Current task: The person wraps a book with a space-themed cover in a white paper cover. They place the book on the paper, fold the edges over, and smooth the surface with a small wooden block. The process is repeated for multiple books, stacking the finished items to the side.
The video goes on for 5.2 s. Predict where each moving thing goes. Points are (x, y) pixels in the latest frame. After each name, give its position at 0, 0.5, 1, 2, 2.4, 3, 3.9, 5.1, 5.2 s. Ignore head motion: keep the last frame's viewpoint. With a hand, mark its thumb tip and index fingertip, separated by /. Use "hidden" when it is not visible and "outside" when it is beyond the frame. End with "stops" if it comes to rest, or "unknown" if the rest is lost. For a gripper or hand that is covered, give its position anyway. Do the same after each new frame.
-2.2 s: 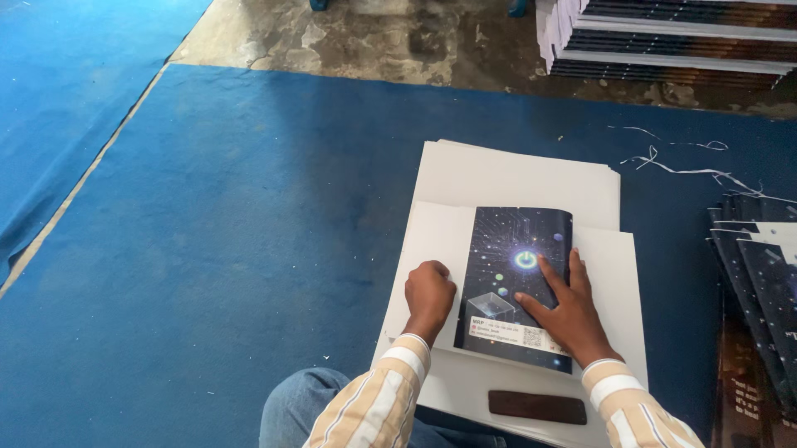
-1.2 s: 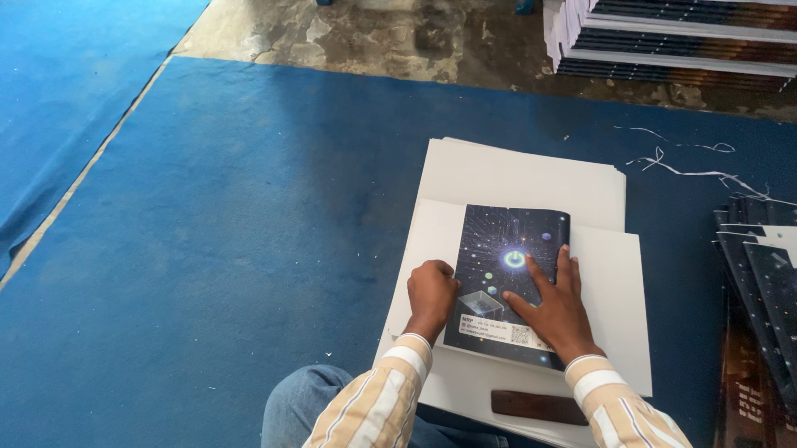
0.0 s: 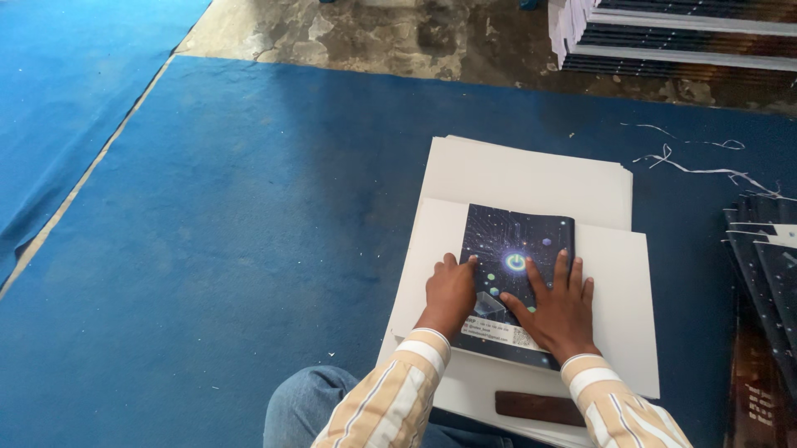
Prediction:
dark wooden block: (542, 408) (542, 408) (542, 408) (522, 406) (538, 355) (550, 360) (565, 315) (576, 236) (576, 233)
left hand: (464, 282)/(474, 256) (486, 315)/(475, 279) (488, 324)/(481, 282) (488, 321)/(509, 268) (486, 321)/(509, 268) stops
right hand: (502, 298)/(529, 261) (504, 298)/(528, 263) (539, 308)/(544, 283) (533, 413)/(527, 409) (551, 373)/(527, 331) (547, 373)/(541, 347) (558, 323)/(560, 299) (565, 242)/(574, 225) (567, 239)/(575, 223)

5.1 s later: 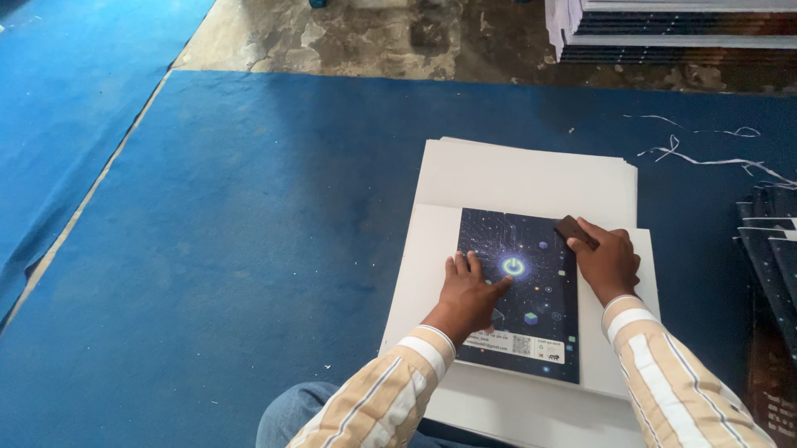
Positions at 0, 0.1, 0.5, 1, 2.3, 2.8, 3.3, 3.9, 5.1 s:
space-themed book cover: (517, 291) (517, 291) (517, 291) (517, 291) (517, 291) (517, 291) (517, 291) (526, 292) outside
dark wooden block: (580, 235) (580, 231) (583, 221) (579, 228) (556, 337) (554, 365) (529, 387) (536, 396) (536, 396)
left hand: (489, 330)/(511, 277) (490, 331)/(512, 277) (491, 331)/(512, 278) (492, 330)/(512, 277) (488, 323)/(491, 264) (488, 323)/(495, 264) (487, 326)/(496, 264) (502, 331)/(495, 263) (444, 286)/(401, 257)
right hand: (569, 241)/(578, 224) (571, 239)/(579, 221) (571, 224)/(581, 209) (565, 232)/(574, 212) (546, 348)/(543, 322) (545, 379)/(542, 353) (527, 394)/(516, 380) (552, 348)/(604, 331) outside

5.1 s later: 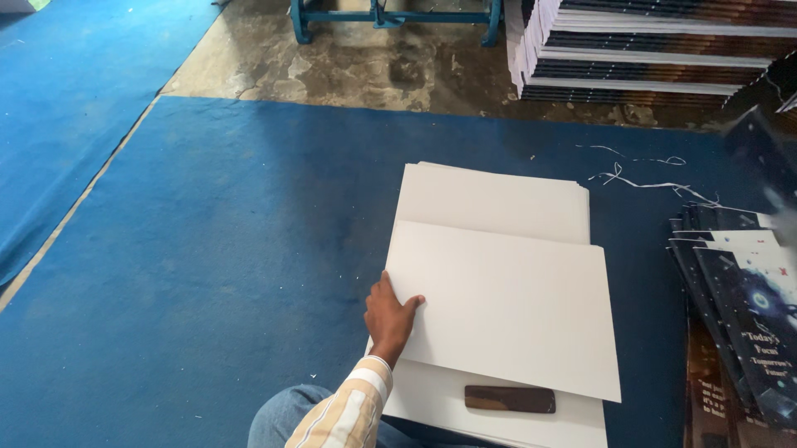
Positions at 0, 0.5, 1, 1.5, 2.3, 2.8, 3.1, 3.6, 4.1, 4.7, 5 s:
space-themed book cover: (766, 162) (749, 285) (719, 288) stops
space-themed book cover: (501, 307) (501, 307) (501, 307) (509, 308) (514, 311) (525, 311) (532, 309) (507, 306) (513, 298) (509, 297) (503, 296)
left hand: (422, 299)/(381, 273) (420, 297)/(399, 272) (433, 303)/(405, 276) (435, 302)/(403, 277) (409, 283)/(401, 278) (418, 289)/(413, 277) (426, 294)/(419, 275) stops
right hand: (758, 323)/(781, 308) (733, 354)/(755, 316) (598, 328)/(635, 327) (601, 341)/(613, 342) (632, 336)/(632, 335) (642, 336)/(649, 334) (649, 333)/(655, 326) (583, 310)/(601, 301) (542, 310)/(522, 291) (508, 308)/(536, 267) (522, 297)/(521, 264)

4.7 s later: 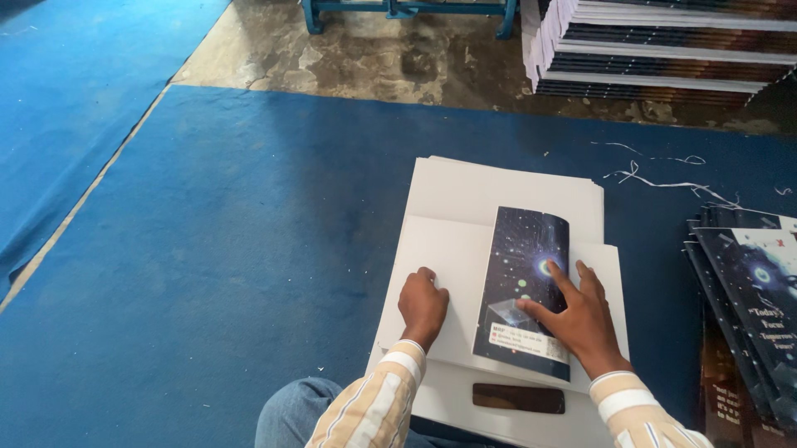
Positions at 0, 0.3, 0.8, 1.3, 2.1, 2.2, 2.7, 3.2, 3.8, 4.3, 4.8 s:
space-themed book cover: (519, 295) (513, 294) (502, 298) (494, 296) stops
left hand: (439, 291)/(431, 277) (439, 290)/(431, 276) (436, 287)/(433, 278) (449, 290)/(434, 280) (441, 288)/(436, 279) (441, 288)/(436, 279) (437, 290)/(442, 266) (451, 292)/(454, 287) (454, 334)/(467, 276) (456, 331)/(483, 281) (456, 334)/(485, 279)
right hand: (517, 306)/(547, 265) (532, 295)/(532, 262) (509, 302)/(529, 262) (498, 302)/(517, 262) (489, 304)/(511, 264) (489, 304)/(511, 265) (489, 305)/(510, 269) (488, 305)/(511, 271) (486, 303)/(509, 268) (522, 315)/(526, 290) (512, 411)/(510, 395)

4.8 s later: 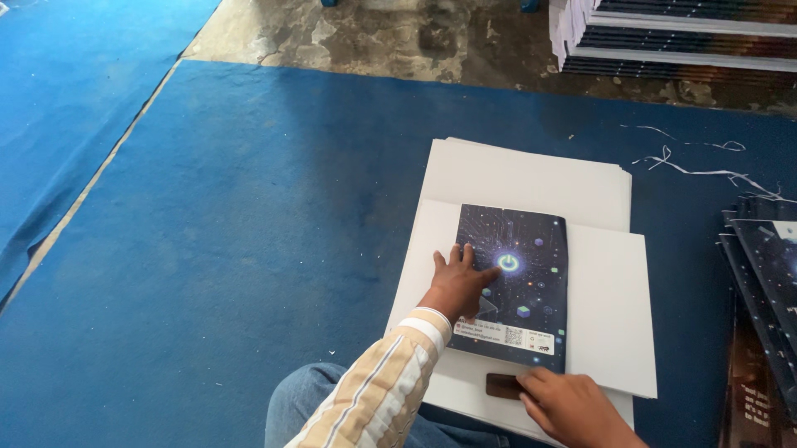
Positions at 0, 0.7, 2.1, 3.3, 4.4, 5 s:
dark wooden block: (523, 388) (516, 391) (562, 307) (571, 231) (557, 243) (551, 279)
right hand: (525, 402)/(523, 385) (525, 407)/(518, 390) (560, 316)/(560, 292) (567, 236)/(575, 219) (555, 251)/(557, 229) (551, 286)/(548, 266)

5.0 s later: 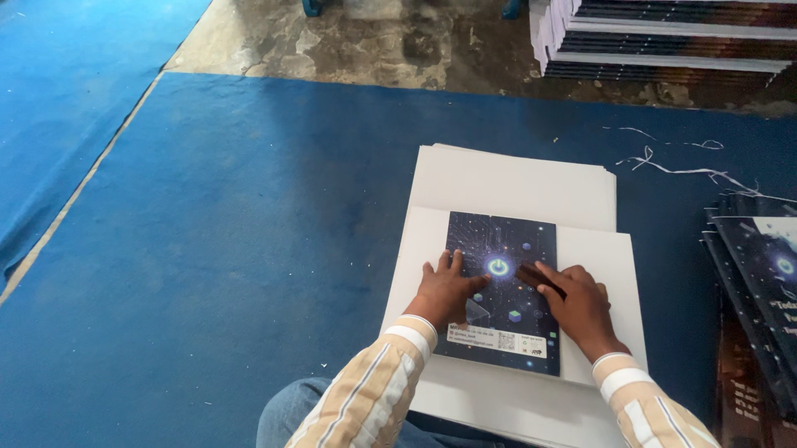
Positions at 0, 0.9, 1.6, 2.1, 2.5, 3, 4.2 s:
space-themed book cover: (499, 291) (499, 291) (499, 291) (499, 291) (500, 289) (510, 287) (769, 304)
dark wooden block: (542, 281) (539, 345) (520, 385) (531, 393) stops
left hand: (463, 330)/(490, 276) (465, 331)/(492, 276) (464, 329)/(491, 276) (464, 331)/(485, 268) (462, 328)/(457, 262) (472, 313)/(454, 264) (463, 317)/(449, 267)
right hand: (541, 289)/(538, 268) (539, 355)/(531, 329) (526, 395)/(519, 382) (538, 331)/(558, 319) (511, 333)/(563, 311) (546, 318)/(560, 295) (732, 346)/(759, 317)

